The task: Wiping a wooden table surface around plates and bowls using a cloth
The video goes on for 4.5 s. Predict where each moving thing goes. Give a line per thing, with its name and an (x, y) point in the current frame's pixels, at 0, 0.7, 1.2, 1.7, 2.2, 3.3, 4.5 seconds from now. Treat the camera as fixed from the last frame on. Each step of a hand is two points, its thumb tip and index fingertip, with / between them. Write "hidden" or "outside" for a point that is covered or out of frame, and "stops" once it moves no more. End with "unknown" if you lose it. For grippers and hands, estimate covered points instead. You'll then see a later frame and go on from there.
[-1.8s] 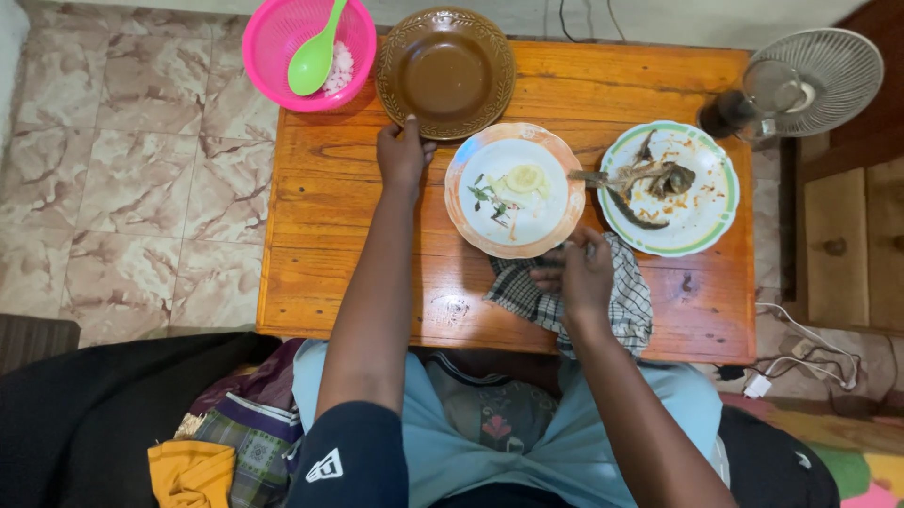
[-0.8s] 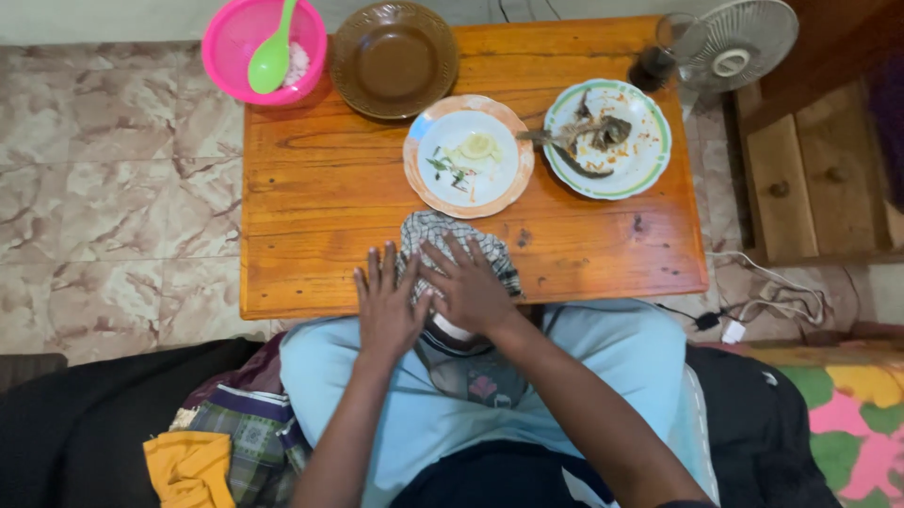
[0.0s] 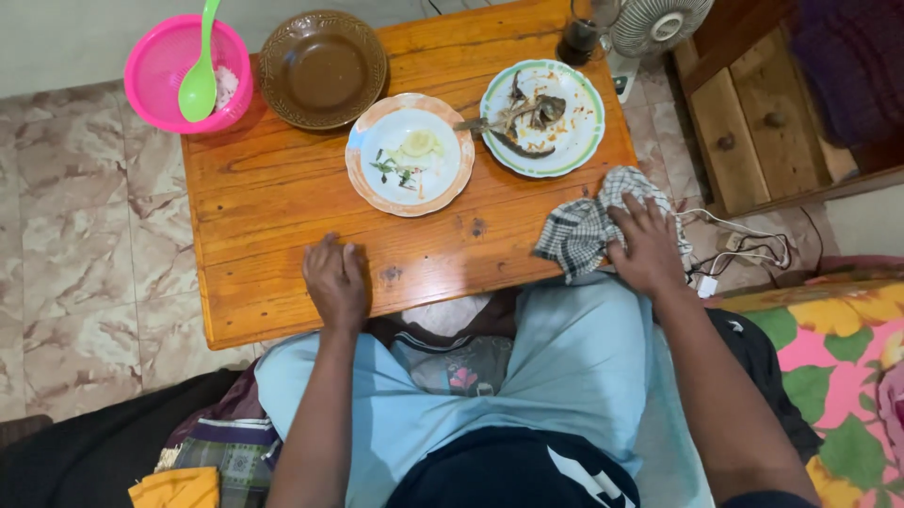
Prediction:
checkered cloth: (614, 226) (505, 263) stops
left hand: (350, 247)/(351, 251) (456, 303)/(461, 272) (446, 297)/(449, 283) (445, 289)/(443, 285) (449, 289)/(447, 283) (454, 293)/(454, 285) (452, 295)/(451, 274)
right hand: (608, 247)/(605, 209) (478, 291)/(469, 248) (484, 279)/(479, 262) stops

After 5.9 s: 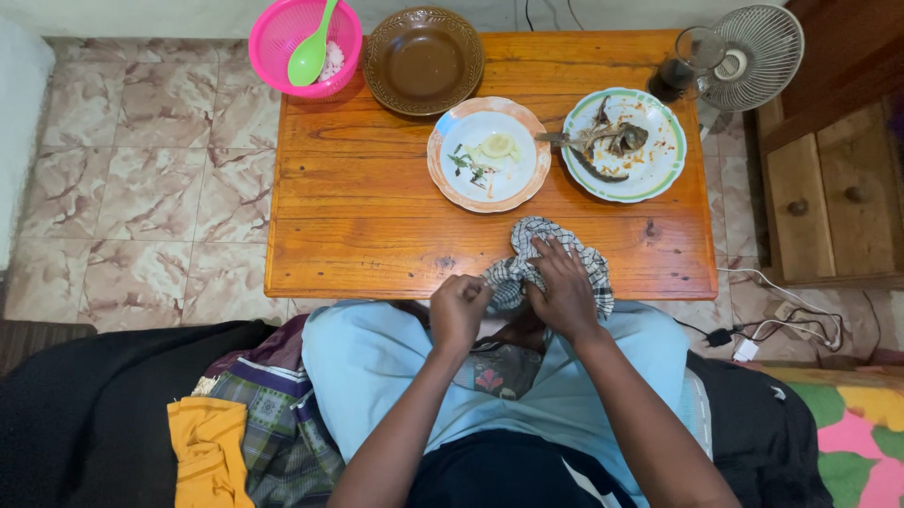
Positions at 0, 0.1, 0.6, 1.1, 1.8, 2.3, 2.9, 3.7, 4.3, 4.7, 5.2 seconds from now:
checkered cloth: (551, 267) (547, 270) (499, 265) (606, 247) (688, 216) (660, 242) (564, 227) (493, 253) (588, 254) (677, 231) (692, 160)
left hand: (489, 289)/(482, 284) (476, 282)/(473, 280) (413, 221)/(397, 203) (416, 214)/(389, 192) stops
right hand: (530, 285)/(529, 262) (531, 285)/(529, 263) (464, 275)/(480, 231) (581, 251)/(584, 214) (668, 215)/(675, 182) (639, 240)/(650, 207) (539, 234)/(546, 194) (468, 267)/(467, 225) (569, 269)/(564, 229) (659, 235)/(666, 199) (684, 183)/(684, 151)

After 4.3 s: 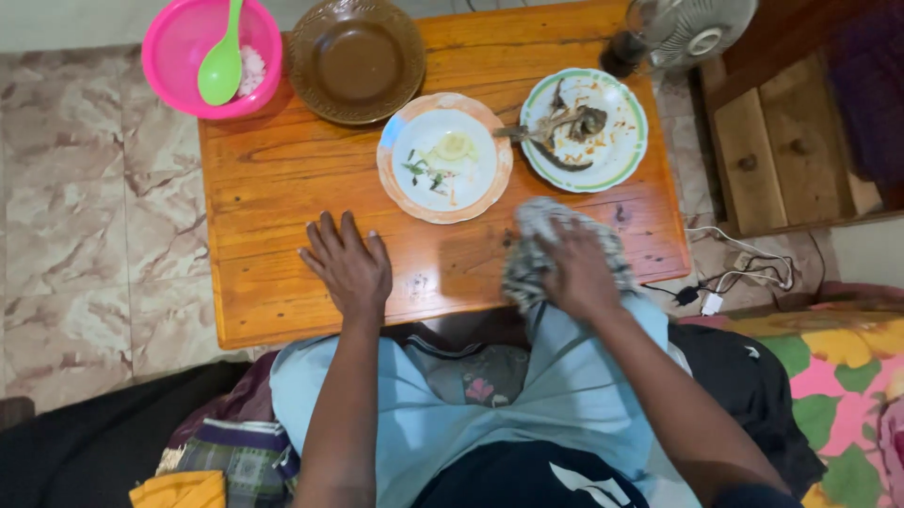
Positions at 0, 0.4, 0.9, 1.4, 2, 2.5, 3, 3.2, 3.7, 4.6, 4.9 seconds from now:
checkered cloth: (565, 258) (649, 223) (654, 146) (652, 177) (623, 255) (502, 272) (444, 270) (442, 272) (487, 283) (655, 235) (658, 226)
right hand: (547, 276)/(538, 235) (631, 229)/(634, 191) (649, 171)/(646, 137) (655, 193)/(653, 157) (597, 265)/(594, 225) (482, 296)/(458, 259) (424, 300)/(401, 263) (423, 299)/(401, 263) (471, 312)/(445, 274) (634, 241)/(643, 207) (634, 230)/(650, 196)

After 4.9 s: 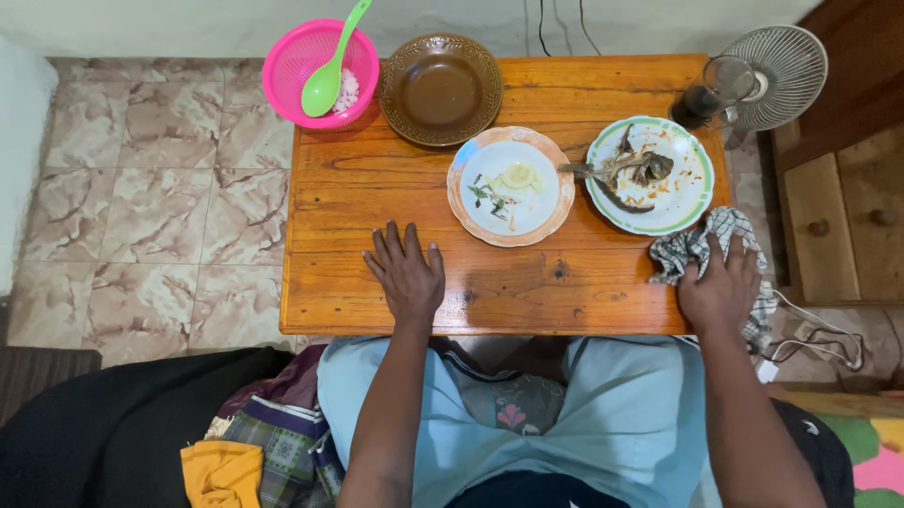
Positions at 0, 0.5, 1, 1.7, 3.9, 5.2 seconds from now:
checkered cloth: (715, 265) (625, 289) (500, 298) (498, 295) (408, 230) (330, 223)
right hand: (688, 267)/(709, 234) (599, 287)/(621, 253) (475, 321)/(470, 274) (451, 317)/(460, 277) (360, 246)/(358, 210) (286, 275)/(268, 236)

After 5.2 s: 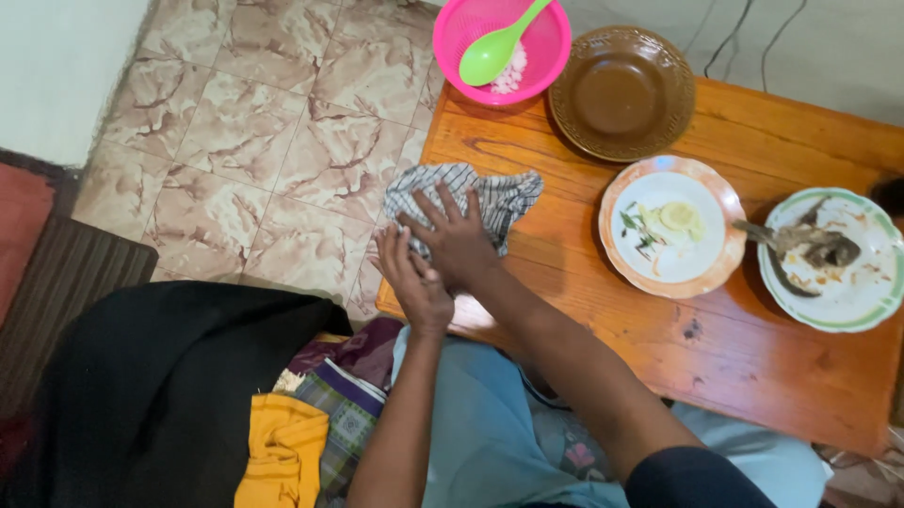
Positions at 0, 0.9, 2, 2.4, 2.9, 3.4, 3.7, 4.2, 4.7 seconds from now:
checkered cloth: (459, 207) (731, 364) (846, 337) (762, 379) (722, 350) (711, 346) (693, 338) stops
left hand: (430, 267)/(405, 229) (523, 254)/(514, 234) (581, 265)/(559, 229) (582, 261)/(560, 225) stops
right hand: (412, 257)/(404, 210) (697, 381)/(709, 338) (850, 329)/(882, 302) (740, 357)/(780, 329) (707, 339)/(725, 315) (719, 342)/(717, 325) (818, 331)/(827, 327) (828, 310)/(834, 305) (856, 318)/(882, 320)

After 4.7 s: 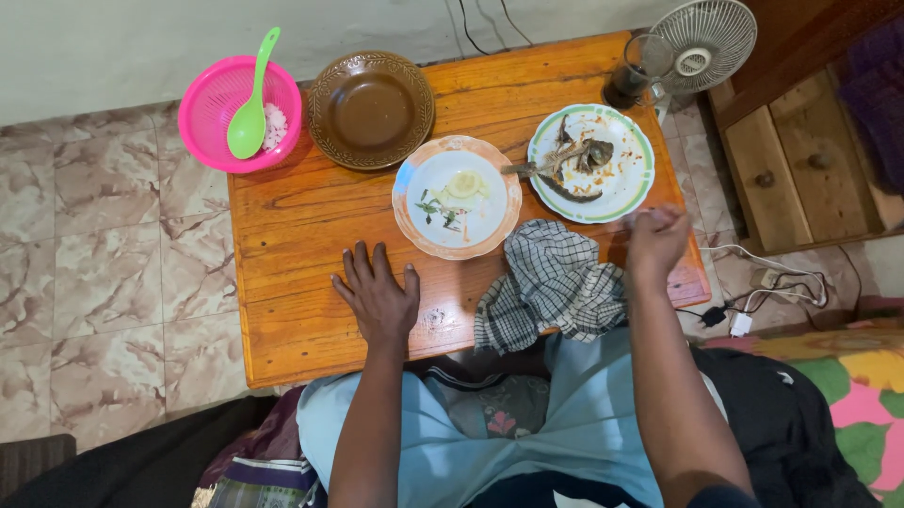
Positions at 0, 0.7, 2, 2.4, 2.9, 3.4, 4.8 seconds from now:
right hand: (637, 216)/(655, 208) (583, 165)/(587, 140) (533, 294)/(535, 265) (540, 299)/(536, 292) (541, 298)/(538, 289) (534, 296)/(533, 291) (533, 295)/(531, 290)

